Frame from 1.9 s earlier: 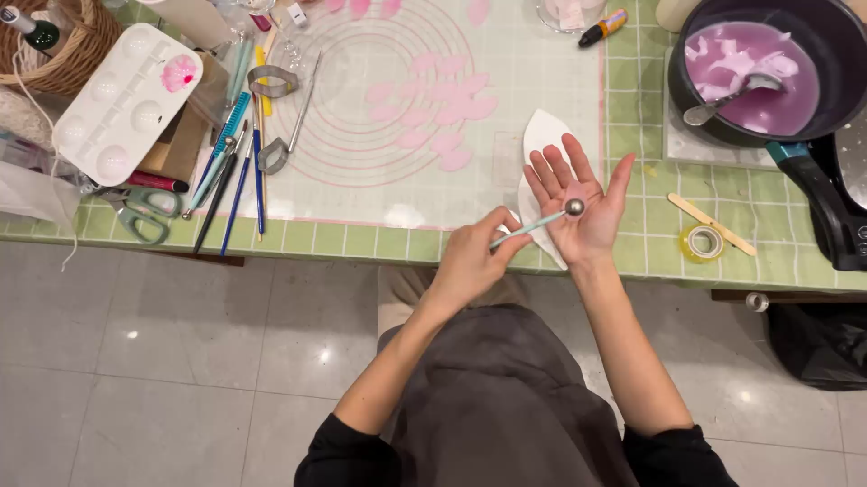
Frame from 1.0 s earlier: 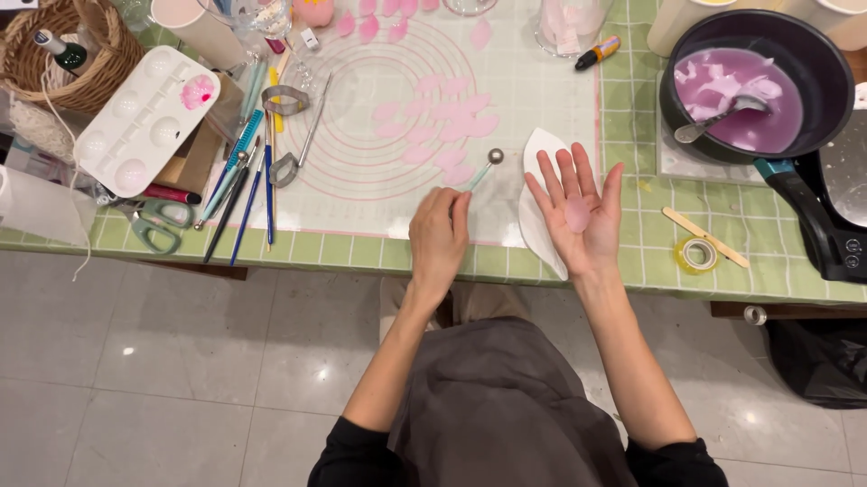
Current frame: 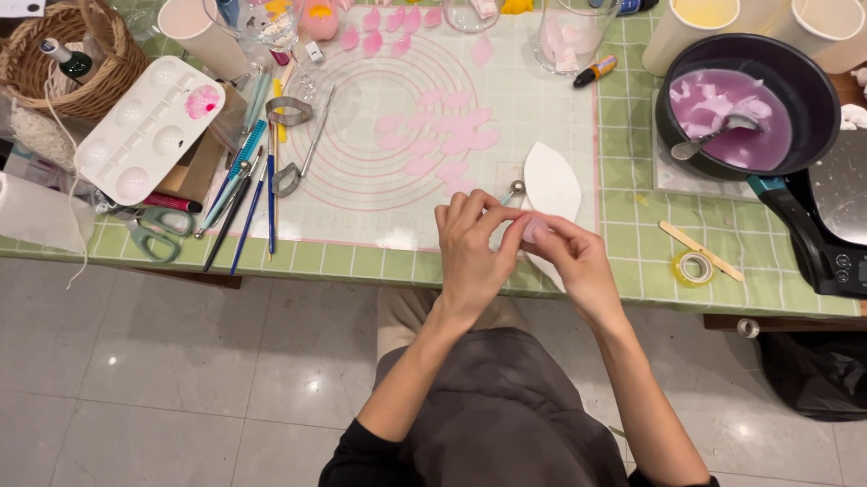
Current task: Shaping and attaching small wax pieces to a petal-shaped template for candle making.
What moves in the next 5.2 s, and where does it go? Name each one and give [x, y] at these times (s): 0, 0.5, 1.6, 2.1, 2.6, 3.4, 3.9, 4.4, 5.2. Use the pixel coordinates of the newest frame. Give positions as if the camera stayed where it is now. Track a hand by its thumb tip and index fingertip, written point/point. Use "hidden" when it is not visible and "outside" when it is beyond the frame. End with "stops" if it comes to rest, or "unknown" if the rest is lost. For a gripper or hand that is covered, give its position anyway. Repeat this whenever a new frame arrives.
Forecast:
left hand: [526, 221]/[522, 214] [519, 240]/[530, 229] [511, 227]/[519, 213] [514, 216]/[518, 210] [522, 220]/[517, 218] [534, 222]/[522, 218] [520, 213]/[511, 214] [528, 218]/[517, 215] [527, 206]/[516, 208]
right hand: [540, 229]/[523, 217] [549, 239]/[526, 241] [533, 232]/[516, 235] [529, 227]/[513, 228] [526, 230]/[516, 226] [542, 211]/[528, 197] [540, 218]/[530, 214] [541, 218]/[535, 210] [540, 218]/[532, 202]

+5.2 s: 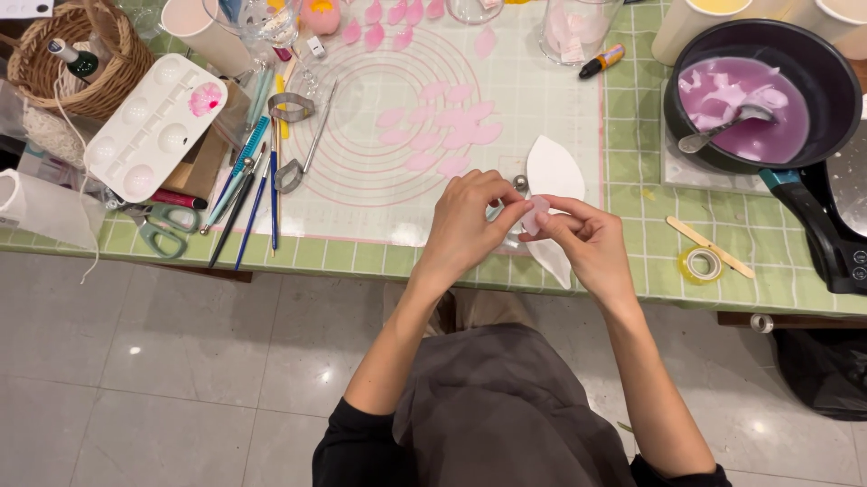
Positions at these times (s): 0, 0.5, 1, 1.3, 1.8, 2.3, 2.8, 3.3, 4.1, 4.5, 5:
pink wax petal: [535, 215] [552, 203] [476, 55] [511, 57] stops
metal needle tool: [320, 127] [320, 127] [320, 127] [320, 127] [320, 127] [320, 127] [320, 127] [333, 143] [363, 188] [366, 182] [368, 189]
left hand: [528, 206]/[517, 207] [548, 197]/[540, 194] [468, 45]/[460, 52] [509, 46]/[494, 46] [468, 72]/[465, 70] [494, 225]/[486, 214] [313, 153]/[304, 149] [328, 165]/[321, 166] [364, 199]/[365, 207] [371, 200]/[370, 206] [372, 204]/[372, 211]
right hand: [542, 217]/[534, 201] [552, 215]/[543, 188] [577, 211]/[585, 192] [576, 213]/[584, 193] [590, 206]/[587, 191] stops

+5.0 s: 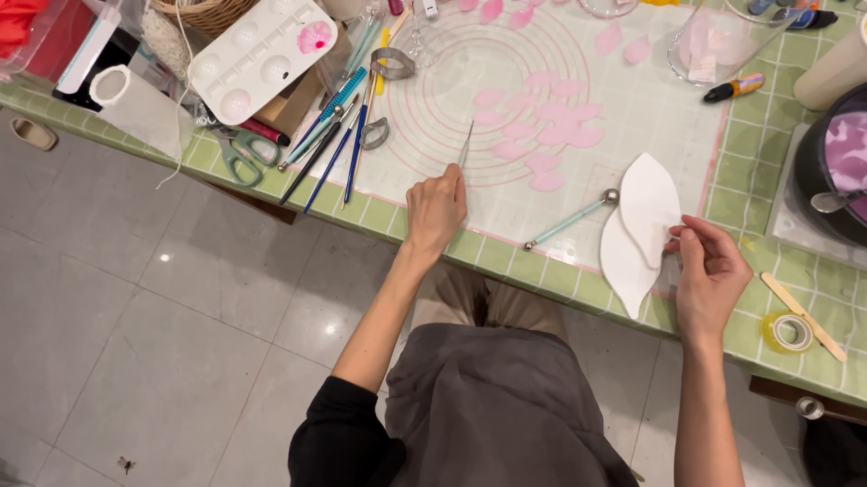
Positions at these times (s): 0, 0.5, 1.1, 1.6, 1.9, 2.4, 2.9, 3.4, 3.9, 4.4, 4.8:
pink wax petal: [489, 119] [489, 119] [489, 119] [494, 109] [607, 213] [634, 257] [640, 262] [634, 268] stops
metal needle tool: [461, 162] [445, 154] [417, 133] stops
white petal-shaped mould half: [649, 208] [649, 208] [649, 208] [649, 208] [638, 198] [642, 185] [646, 181] [641, 195] stops
left hand: [458, 178]/[455, 185] [441, 172]/[440, 178] [461, 123]/[463, 98] [483, 103]/[473, 82] [594, 194]/[598, 170] [631, 283]/[659, 272] [635, 290]/[656, 272] [610, 243]/[635, 227] [622, 238]/[624, 234] [622, 245]/[623, 243] [582, 223]/[586, 221]
right hand: [689, 230]/[685, 219] [688, 232]/[684, 221] [682, 233]/[676, 222] [658, 244]/[669, 222] [633, 264]/[644, 227] [679, 216]/[670, 210] [680, 218]/[671, 209] [676, 238]/[671, 225] [700, 231]/[685, 223] [696, 235]/[680, 229] [695, 237]/[680, 228]

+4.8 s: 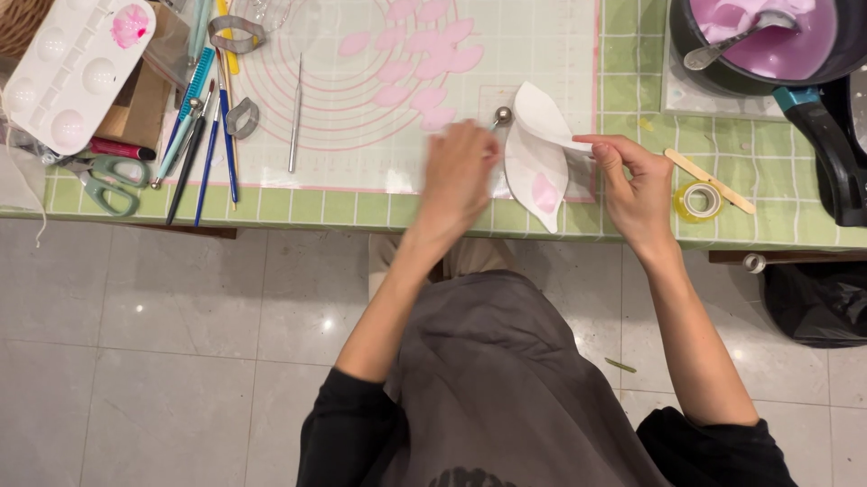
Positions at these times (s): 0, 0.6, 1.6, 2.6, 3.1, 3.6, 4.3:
white petal-shaped mould half: [543, 116] [547, 135] [540, 159] [538, 151] [541, 150] [547, 150] [538, 148]
white petal-shaped mould half: [535, 173] [535, 173] hidden hidden hidden hidden [548, 198]
left hand: [489, 160]/[492, 157] [471, 160]/[471, 145] [510, 166]/[512, 143] [538, 223]/[549, 211] [544, 226]/[552, 209] [550, 214]/[557, 196] [540, 211]/[547, 176]
right hand: [595, 142]/[581, 138] [582, 180]/[572, 165] [550, 228]/[553, 199] [566, 229]/[557, 193] [573, 232]/[568, 194] [574, 209]/[573, 191] [569, 196]/[563, 176]

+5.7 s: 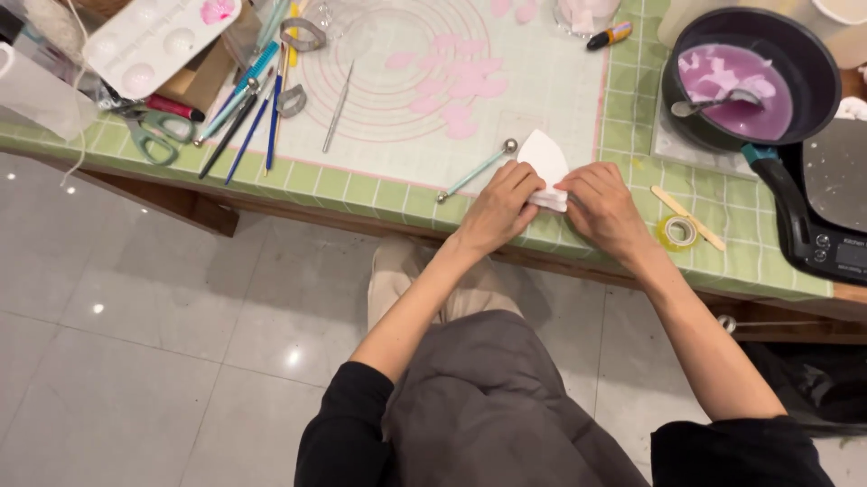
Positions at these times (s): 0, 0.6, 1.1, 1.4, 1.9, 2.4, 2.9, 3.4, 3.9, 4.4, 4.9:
white petal-shaped mould half: [545, 166] [544, 168] [543, 165] [546, 162] [544, 160] [542, 160] [544, 161] [542, 158] [545, 165] [577, 93] [584, 114]
white petal-shaped mould half: [546, 204] [547, 205] [547, 203] [547, 203] [548, 201] [549, 199] hidden hidden hidden [541, 167] [556, 170]
left hand: [534, 207]/[540, 187] [537, 206]/[539, 186] [541, 207]/[545, 184] [542, 202]/[547, 180] [534, 196]/[544, 180] [525, 188]/[533, 185] [536, 198]/[540, 188] [543, 198]/[544, 188] [535, 213]/[536, 184] [559, 91]/[557, 91] [579, 134]/[584, 122]
right hand: [569, 202]/[561, 186] [567, 204]/[559, 183] [568, 201]/[559, 178] [565, 199]/[556, 176] [569, 195]/[554, 177] [566, 198]/[556, 177] [562, 194]/[560, 184] [556, 208]/[573, 169] [566, 209]/[553, 215] [560, 214]/[552, 212] [565, 209]/[560, 204]

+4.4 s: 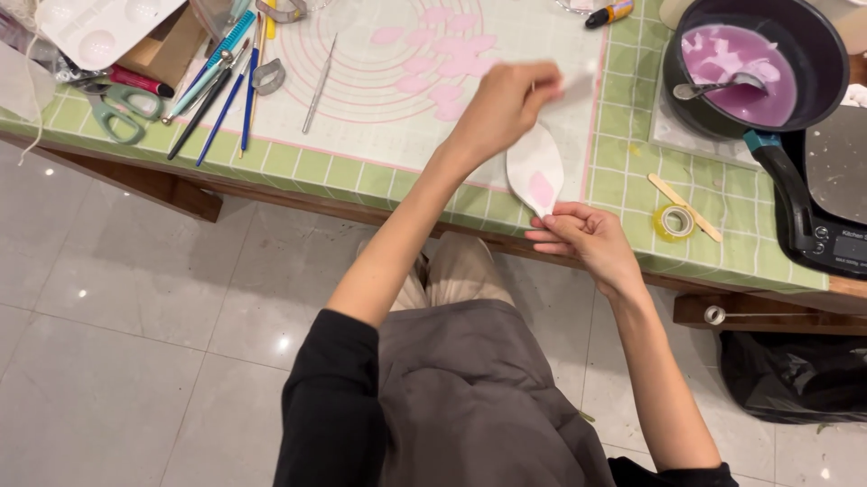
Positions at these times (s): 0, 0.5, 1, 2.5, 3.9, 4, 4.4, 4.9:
teal ball-tipped modelling tool: [466, 166] [466, 166] [466, 166] [472, 156] [539, 205] [540, 201] [537, 216] [532, 204]
pink wax petal: [540, 187] [540, 187] [545, 186] [574, 201] stops
white petal-shaped mould half: [574, 89] [582, 112] stops
white petal-shaped mould half: [535, 166] [550, 170] [547, 153] [531, 162] stops
left hand: [555, 86]/[554, 86] [575, 132]/[581, 119] [548, 194]/[545, 182] [465, 170]/[461, 160] [536, 211]/[516, 209] [537, 207]/[518, 211] [532, 220]/[523, 217] [527, 209]/[509, 218]
right hand: [553, 216]/[545, 213] [558, 211]/[553, 206] [552, 206]/[544, 197] [650, 163]/[564, 126] [622, 158]/[579, 132] [611, 157]/[580, 138] [641, 153]/[582, 131] [628, 157]/[579, 131]

